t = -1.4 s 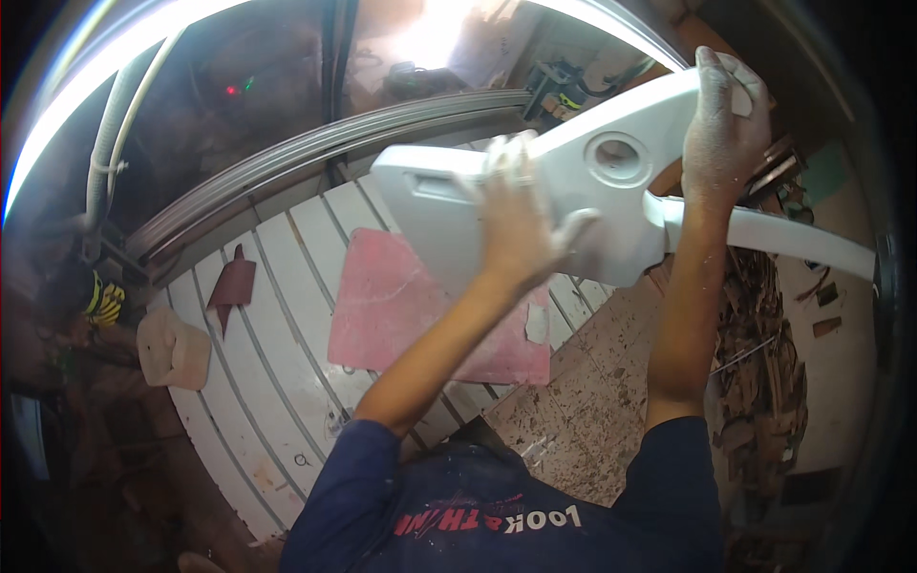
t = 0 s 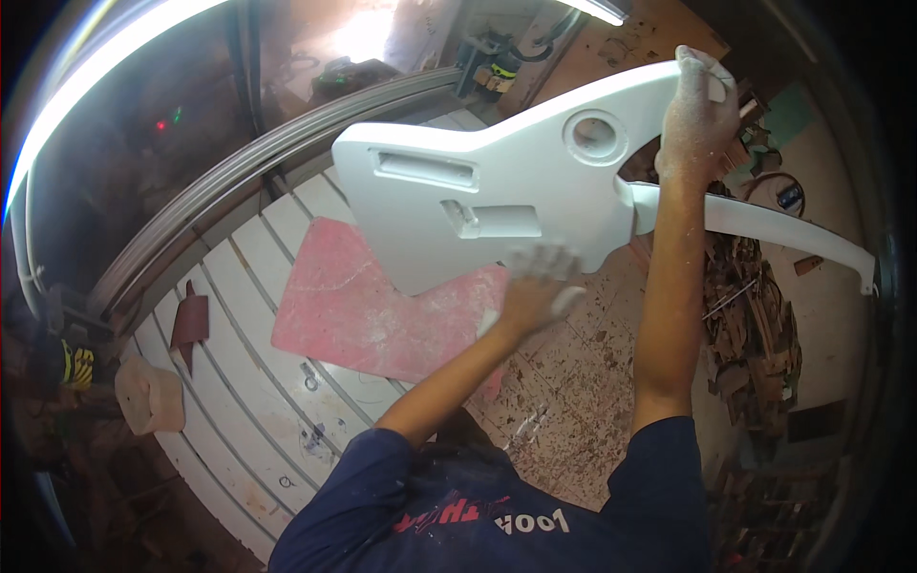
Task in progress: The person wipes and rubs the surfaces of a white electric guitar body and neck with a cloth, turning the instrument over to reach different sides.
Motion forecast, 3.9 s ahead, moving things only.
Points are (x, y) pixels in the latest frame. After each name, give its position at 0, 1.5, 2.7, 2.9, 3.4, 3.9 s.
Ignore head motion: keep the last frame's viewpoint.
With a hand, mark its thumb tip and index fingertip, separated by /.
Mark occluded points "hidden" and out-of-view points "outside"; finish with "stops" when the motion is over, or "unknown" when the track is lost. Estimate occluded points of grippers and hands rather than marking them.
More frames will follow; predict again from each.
white electric guitar: (559, 208) (550, 207) (509, 223) (506, 229) (530, 217) (494, 197)
small folded grey-white sanding cloth: (489, 321) (489, 321) (489, 321) (489, 321) (493, 332) (478, 343)
left hand: (572, 290)/(562, 247) (553, 169)/(515, 93) (534, 181)/(487, 118) (530, 191)/(481, 119) (549, 188)/(498, 125) (503, 174)/(440, 117)
right hand: (685, 58)/(689, 58) (808, 210)/(835, 222) (519, 280)/(531, 274) (479, 321)/(497, 310) (486, 333)/(494, 329) (476, 368)/(479, 352)

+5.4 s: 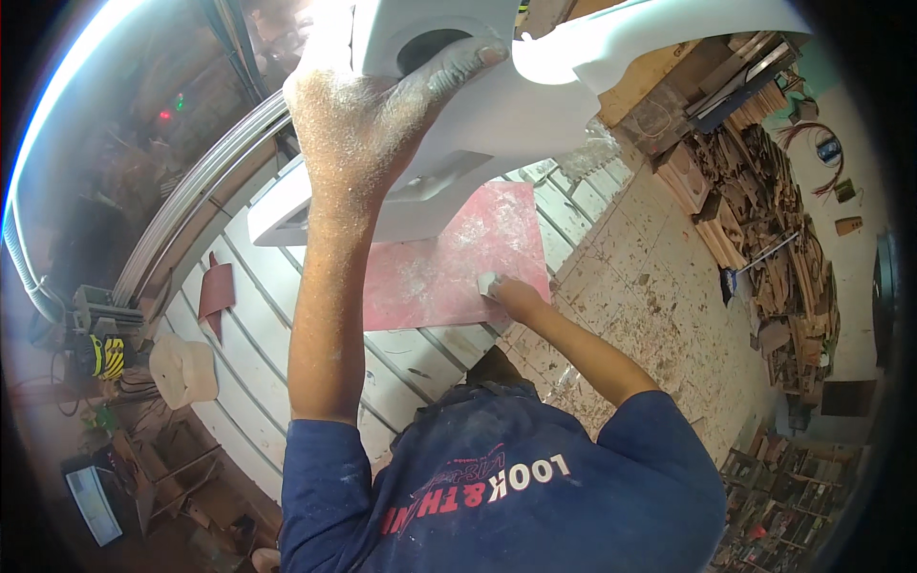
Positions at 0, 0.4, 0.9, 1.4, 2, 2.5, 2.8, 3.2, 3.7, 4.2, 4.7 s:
white electric guitar: (480, 122) (483, 130) (513, 114) (538, 121) (562, 138) (566, 136) (553, 132) (563, 145) (580, 150) (568, 141) (552, 128)
small folded grey-white sanding cloth: (487, 284) (483, 275) (548, 239) (618, 48) (604, 101) (639, 80) (631, 78) (643, 97) (746, 133) (675, 89) (641, 52)
left hand: (495, 45)/outside (501, 52)/(428, 0) (542, 75)/(439, 37) (585, 84)/(472, 41) (607, 99)/(495, 36) (599, 91)/(491, 38) (583, 83)/(476, 39) (596, 93)/(488, 47) (616, 108)/(512, 55) (609, 99)/(498, 54) (589, 83)/(478, 45)
right hand: (496, 298)/(494, 294) (482, 295)/(484, 291) (539, 251)/(541, 228) (610, 64)/(617, 44) (621, 80)/(640, 74) (615, 78)/(632, 66) (609, 83)/(624, 64) (611, 81)/(626, 65) (681, 113)/(689, 99) (642, 88)/(645, 83) (619, 69)/(629, 72)

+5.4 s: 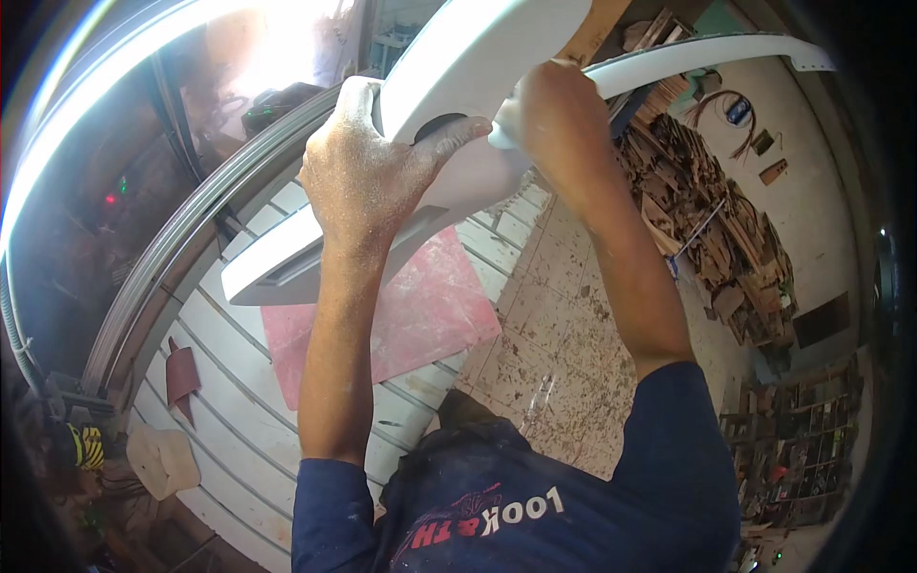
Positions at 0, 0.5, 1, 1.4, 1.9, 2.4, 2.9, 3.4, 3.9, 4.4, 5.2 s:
white electric guitar: (467, 175) (488, 188) (481, 183) (467, 181) (469, 184) (482, 190) (460, 205) (471, 286) (502, 367) (519, 309) (420, 317)
small folded grey-white sanding cloth: (509, 112) (531, 131) (532, 119) (522, 126) (518, 123) (534, 133) (685, 192) (707, 246) (688, 237) (678, 113) (443, 205)
left hand: (486, 127)/(395, 107) (514, 141)/(422, 111) (499, 138)/(413, 112) (488, 133)/(403, 112) (487, 135)/(409, 112) (498, 146)/(419, 119) (467, 173)/(387, 145) (400, 304)/(312, 283) (461, 384)/(424, 376) (388, 347)/(295, 343) (316, 419)/(291, 386)
right hand: (505, 108)/(516, 108) (528, 122)/(536, 121) (532, 122)/(540, 114) (514, 122)/(528, 117) (523, 122)/(527, 118) (539, 123)/(549, 122) (685, 176)/(687, 163) (740, 249)/(733, 216) (731, 225)/(706, 172) (726, 96)/(689, 62) (459, 220)/(428, 197)

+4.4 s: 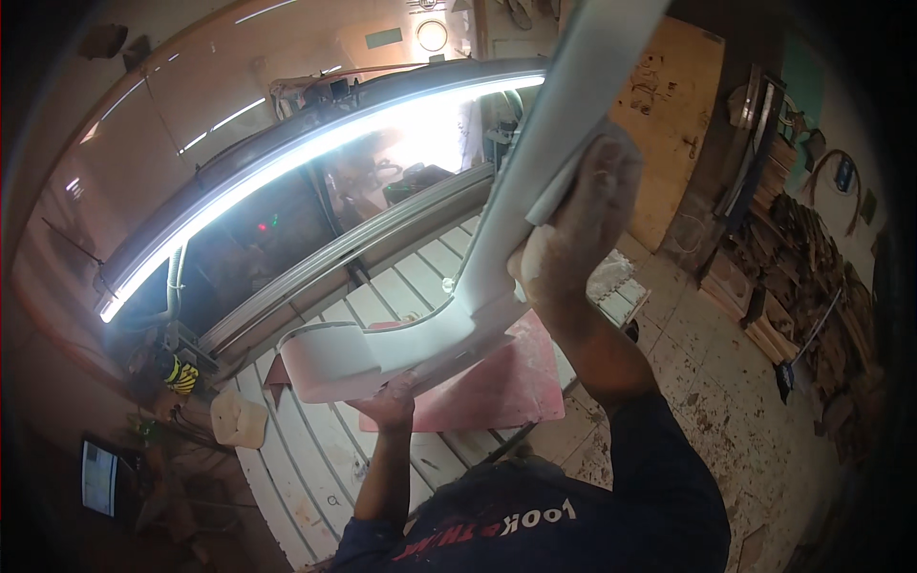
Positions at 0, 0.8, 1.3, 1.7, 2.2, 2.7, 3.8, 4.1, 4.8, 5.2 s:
white electric guitar: (437, 348) (434, 350) (500, 290) (515, 270) (534, 280) (521, 274) (477, 359) (477, 360) (477, 362) (484, 343)
small folded grey-white sanding cloth: (559, 189) (386, 281) (617, 167) (681, 172) (681, 191) (659, 179) (553, 322) (558, 327) (524, 349) (481, 379)
left hand: (395, 370)/(343, 350) (349, 411)/(349, 391) (381, 282)/(343, 264) (491, 178)/(448, 183) (471, 246)/(432, 231) (423, 347)/(437, 348) (383, 417)/(374, 454) (384, 420)/(373, 457) (387, 428)/(371, 446) (457, 387)/(452, 389)
right hand: (605, 148)/(577, 132) (388, 285)/(388, 273) (647, 134)/(586, 124) (708, 153)/(646, 99) (702, 193)/(665, 147) (681, 173)/(653, 148) (548, 305)/(548, 323) (548, 309)/(549, 319) (526, 349)/(515, 349) (484, 385)/(480, 382)

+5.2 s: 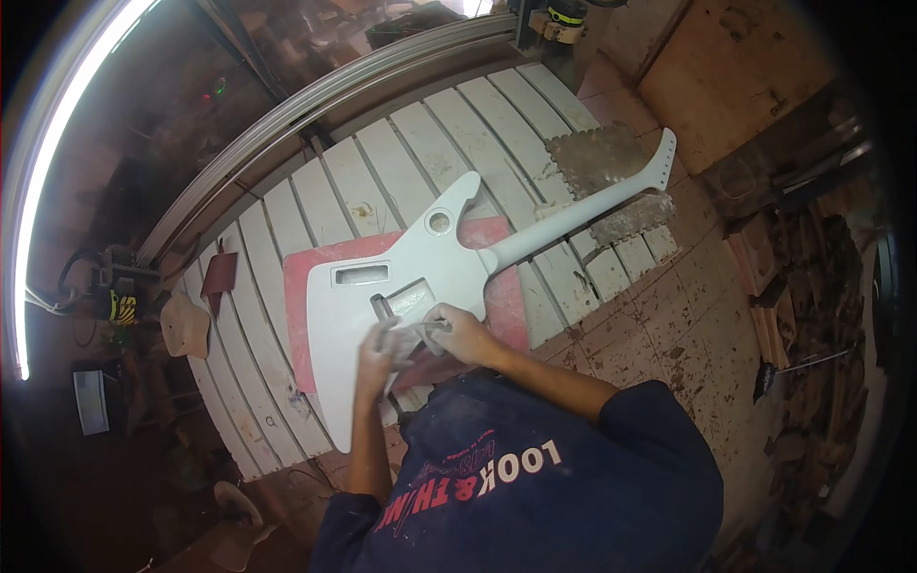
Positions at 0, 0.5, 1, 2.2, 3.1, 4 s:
small folded grey-white sanding cloth: (427, 329) (447, 342) (428, 332) (268, 319) stops
ribbed white sanding block: (552, 209) (552, 209) (552, 209) (552, 209) (548, 207) (564, 232)
left hand: (397, 329)/(395, 321) (442, 336)/(428, 331) (420, 337)/(413, 328) (388, 338)/(340, 331) (451, 336)/(434, 309) (447, 332)/(426, 299)
right hand: (433, 330)/(430, 323) (525, 222)/(536, 207) (539, 225)/(560, 200) (540, 220)/(554, 204) (545, 215)/(555, 209) (552, 248)/(580, 227)

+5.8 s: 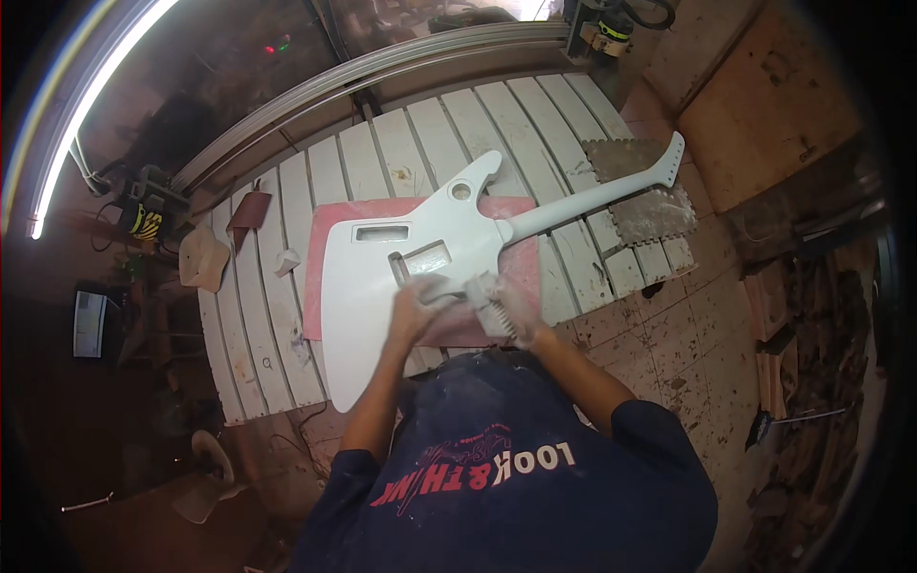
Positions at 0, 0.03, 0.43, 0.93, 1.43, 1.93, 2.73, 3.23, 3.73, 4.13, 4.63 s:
ribbed white sanding block: (490, 311) (495, 299) (478, 287) (503, 233) (495, 245) (472, 288) (521, 242) (555, 208) (582, 211) (506, 213) (500, 227)
left hand: (452, 299)/(442, 276) (440, 293)/(425, 270) (406, 266)/(373, 237) unknown
right hand: (488, 282)/(477, 276) (491, 278)/(487, 266) (478, 286)/(471, 266) (487, 253)/(488, 235) (480, 260)/(483, 240) (472, 288)/(470, 266) (509, 248)/(512, 226) (542, 224)/(549, 201) (568, 218)/(580, 201) (498, 228)/(502, 208) (487, 250)/(491, 227)

